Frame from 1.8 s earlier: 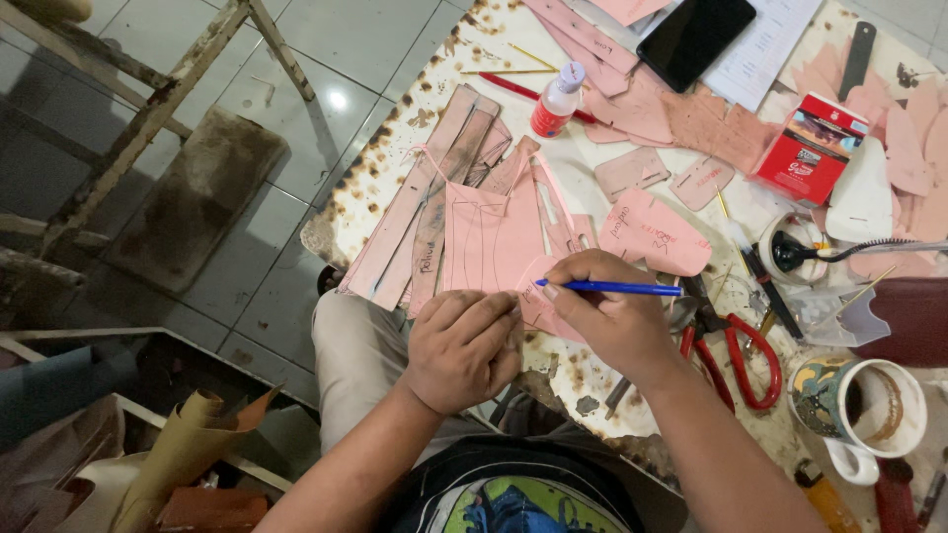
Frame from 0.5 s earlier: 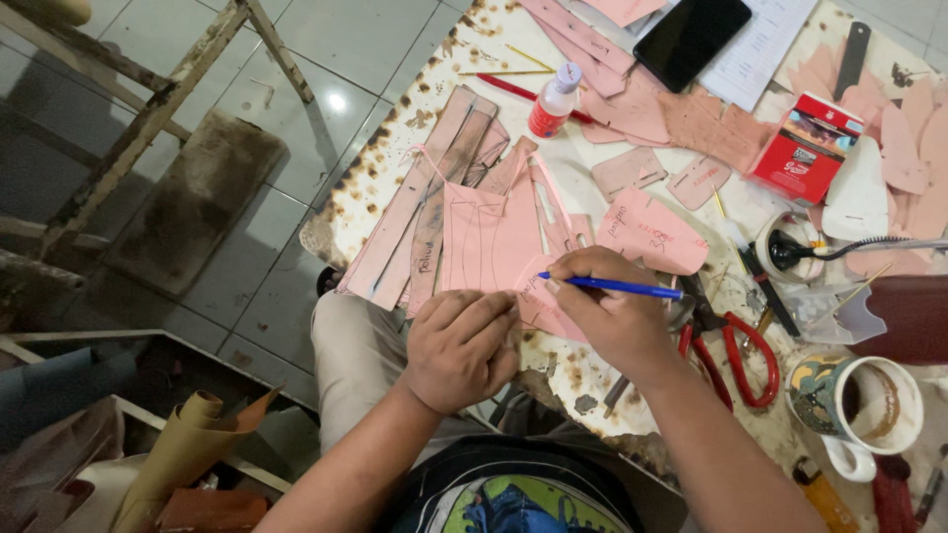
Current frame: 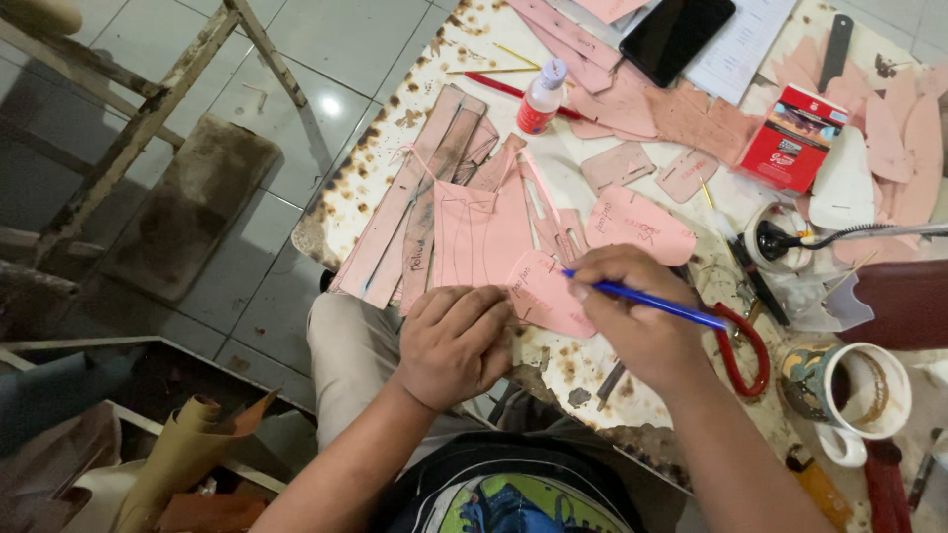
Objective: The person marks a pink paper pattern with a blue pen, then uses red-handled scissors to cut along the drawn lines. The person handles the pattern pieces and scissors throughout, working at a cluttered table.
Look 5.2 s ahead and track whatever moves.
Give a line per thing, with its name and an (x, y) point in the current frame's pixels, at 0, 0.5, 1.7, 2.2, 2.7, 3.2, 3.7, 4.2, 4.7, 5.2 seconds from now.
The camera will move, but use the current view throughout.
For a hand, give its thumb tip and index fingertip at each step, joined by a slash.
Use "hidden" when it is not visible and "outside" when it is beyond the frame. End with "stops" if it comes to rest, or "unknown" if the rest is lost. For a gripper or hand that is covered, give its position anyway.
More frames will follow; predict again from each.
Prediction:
blue pen: (646, 299) (625, 294) (624, 287) (627, 286) (618, 288) (624, 289) (630, 284) (630, 289) (568, 308) (573, 327)
rounded pink pattern piece: (550, 295) (543, 291) (541, 291) (543, 291) (542, 291) (542, 292) (544, 292) (543, 291) (546, 289) (521, 305)
left hand: (502, 327)/(507, 300) (505, 326)/(511, 301) (504, 324)/(510, 302) (503, 323)/(509, 302) (503, 323)/(508, 302) (503, 324)/(509, 302) (503, 324)/(508, 302) (501, 328)/(509, 302) (501, 327)/(506, 303) (510, 332)/(498, 274)
right hand: (579, 293)/(584, 281) (564, 305)/(567, 293) (567, 300)/(569, 290) (571, 299)/(575, 292) (566, 302)/(568, 293) (569, 301)/(568, 288) (570, 301)/(575, 293) (573, 298)/(577, 290) (578, 324)/(591, 281) (564, 329)/(577, 312)

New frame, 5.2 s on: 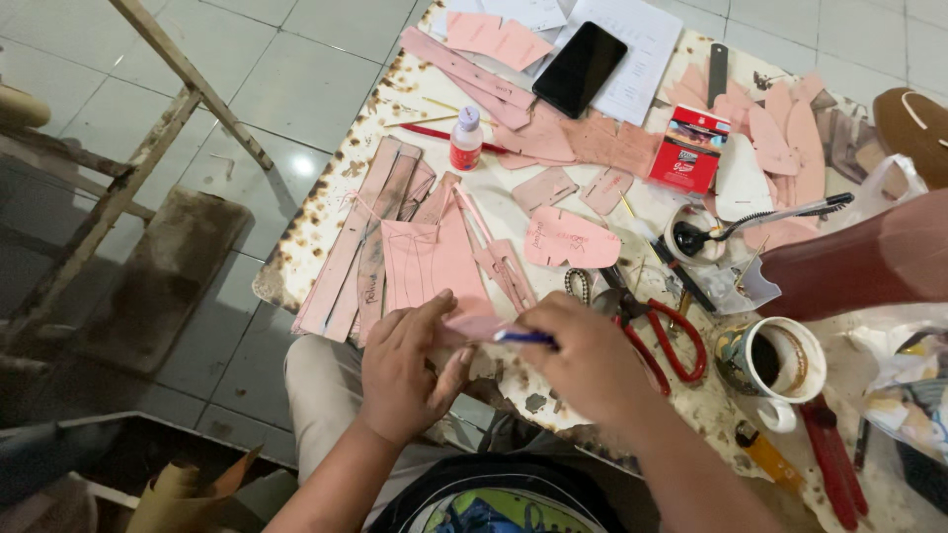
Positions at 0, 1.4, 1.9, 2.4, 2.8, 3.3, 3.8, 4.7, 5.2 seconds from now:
blue pen: (526, 338) (556, 294) (588, 254) (533, 330) (581, 91) (509, 55) (603, 53) (540, 242) (542, 238)
rounded pink pattern piece: (474, 323) (482, 308) (458, 288) (452, 302) (443, 280) (463, 297) (445, 292) hidden hidden
rounded pink pattern piece: (572, 240) (547, 247) (547, 248) (490, 319) hidden hidden hidden hidden hidden
fan-shaped pink pattern piece: (496, 38) (496, 38) (496, 38) (496, 38) (496, 38) (479, 30) (494, 116) (458, 283) (454, 280)
left hand: (465, 349)/(447, 296) (453, 329)/(459, 320) (425, 310)/(435, 302) (426, 326)/(442, 309) (421, 274)/(402, 242) (439, 293)/(422, 254) (420, 270)/(410, 250) (455, 307)/(436, 268) (478, 352)/(475, 327)
right hand: (518, 341)/(529, 323) (538, 305)/(553, 273) (576, 269)/(590, 238) (505, 341)/(519, 317) (556, 118)/(574, 109) (515, 76)/(527, 54) (554, 101)/(553, 94) (536, 217)/(497, 255) (539, 214)/(505, 253)

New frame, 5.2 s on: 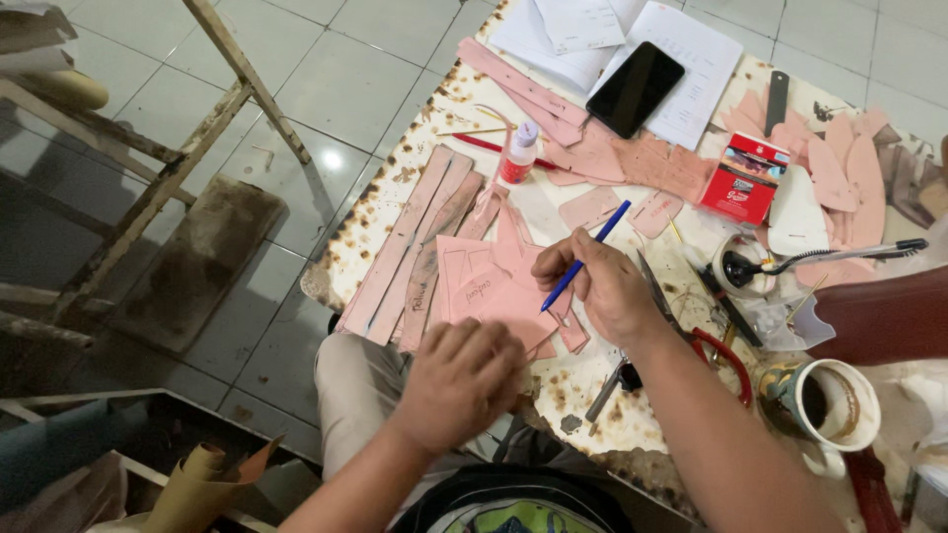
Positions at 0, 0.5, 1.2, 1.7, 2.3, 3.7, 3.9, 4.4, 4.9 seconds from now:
blue pen: (585, 256) (623, 253) (580, 285) (575, 292) (578, 293) stops
right hand: (585, 233)/(546, 268) (623, 239)/(577, 259) (531, 308)/(531, 298) (527, 314)/(530, 304) (531, 310)/(531, 301) (533, 304)/(536, 296) stops

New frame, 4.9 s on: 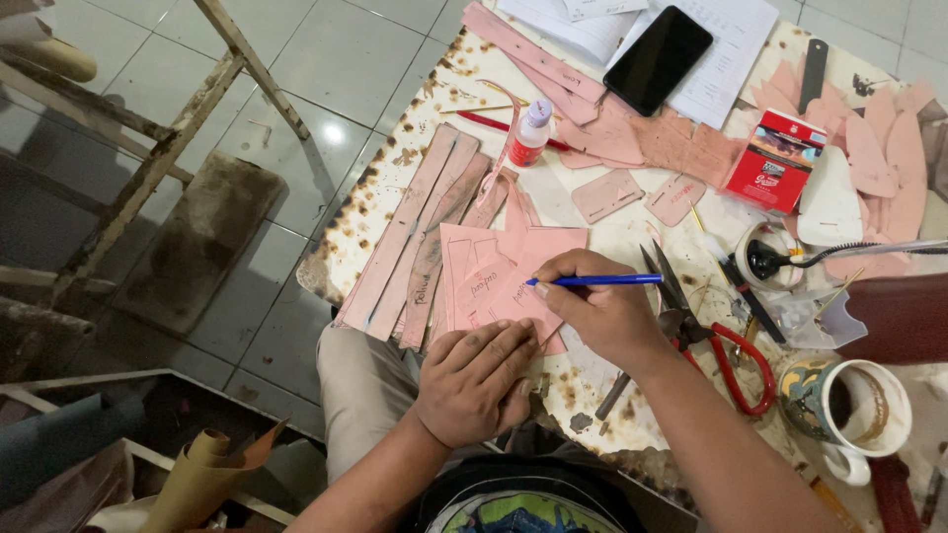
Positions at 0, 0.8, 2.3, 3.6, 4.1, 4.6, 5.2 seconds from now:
blue pen: (595, 280) (642, 261) (623, 320) (589, 304) (588, 303) (604, 296) (596, 296)
fan-shaped pink pattern piece: (508, 290) (515, 292) (528, 316) (513, 298) stops
left hand: (525, 372)/(534, 336) (523, 372)/(533, 336) (505, 386)/(512, 346) (511, 380)/(516, 343) stops
right hand: (543, 291)/(546, 282) (582, 262)/(581, 251) (555, 322)/(551, 305) (539, 322)/(540, 311) (538, 320)/(539, 310) (545, 313)/(547, 303) (542, 313)/(546, 304)

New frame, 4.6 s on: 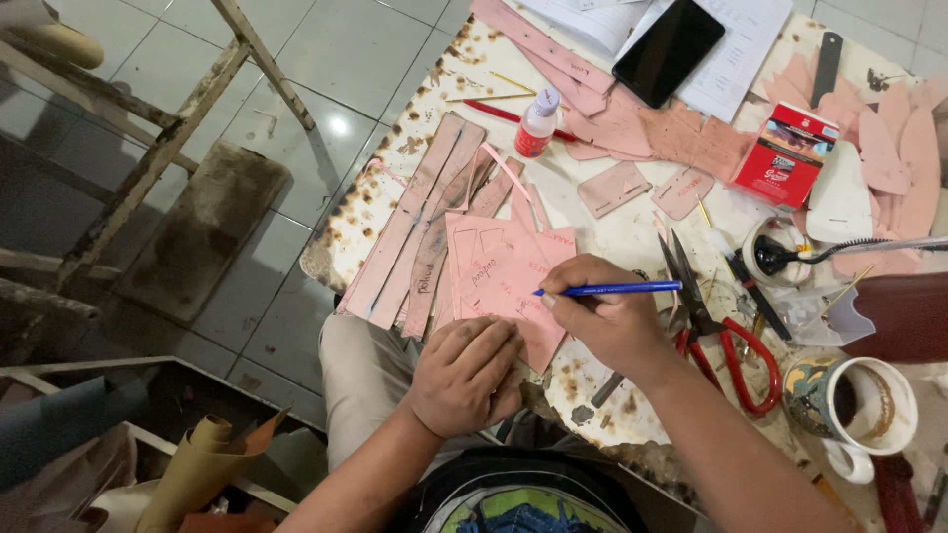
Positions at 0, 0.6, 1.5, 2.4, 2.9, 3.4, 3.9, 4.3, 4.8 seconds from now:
blue pen: (607, 289) (600, 288) (600, 287) (593, 292) (598, 295) (640, 295) (711, 268) (628, 271) (660, 251)
rounded pink pattern piece: hidden hidden hidden hidden (499, 305) (526, 308) (522, 294) (511, 280) (506, 273)
fan-shaped pink pattern piece: (517, 289) (517, 288) (516, 288) (529, 293) (552, 281) (586, 294) (612, 244) stops
left hand: (514, 370)/(518, 333) (512, 368)/(520, 329) (514, 368)/(520, 329) (505, 333)/(500, 301) (509, 319)/(489, 259) (508, 303)/(512, 279) (505, 268)/(482, 203) (502, 304)/(457, 220) (503, 303)/(488, 198)
right hand: (548, 305)/(550, 295) (544, 305)/(549, 296) (549, 300)/(551, 291) (551, 292)/(565, 246) (543, 293)/(578, 242) (579, 291)/(595, 234) (659, 227)/(691, 195) (633, 240)/(614, 201) (690, 383)/(727, 343)

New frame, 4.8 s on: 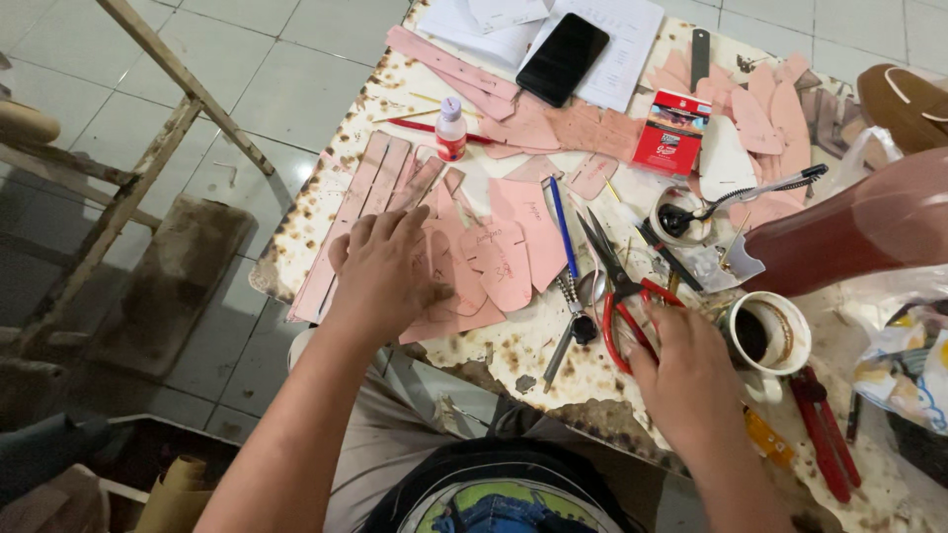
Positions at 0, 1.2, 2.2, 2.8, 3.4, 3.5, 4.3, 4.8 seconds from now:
red-handled scissors: (624, 289) (569, 277) (505, 191) (507, 261) (462, 300) (471, 289) (506, 256) (537, 280)
pink sheet with drawn outlines: (449, 311) (449, 311) (449, 311) (449, 311) (411, 298) (404, 294) (280, 183) (330, 207)
thin pink paper offcut: (432, 190) (412, 193) (476, 197) hidden hidden hidden hidden hidden
left hand: (448, 295)/(420, 200) (417, 247)/(399, 206) (458, 284)/(439, 234) (339, 162)/(312, 115) (434, 304)/(422, 234) (429, 296)/(414, 224) (298, 227)/(273, 205) (377, 249)/(373, 230)
right hand: (627, 344)/(654, 302) (579, 310)/(602, 286) (484, 267)/(504, 208) (516, 297)/(540, 259) (489, 327)/(492, 284) (483, 321)/(502, 280) (495, 291)/(528, 259) (527, 322)/(519, 281)

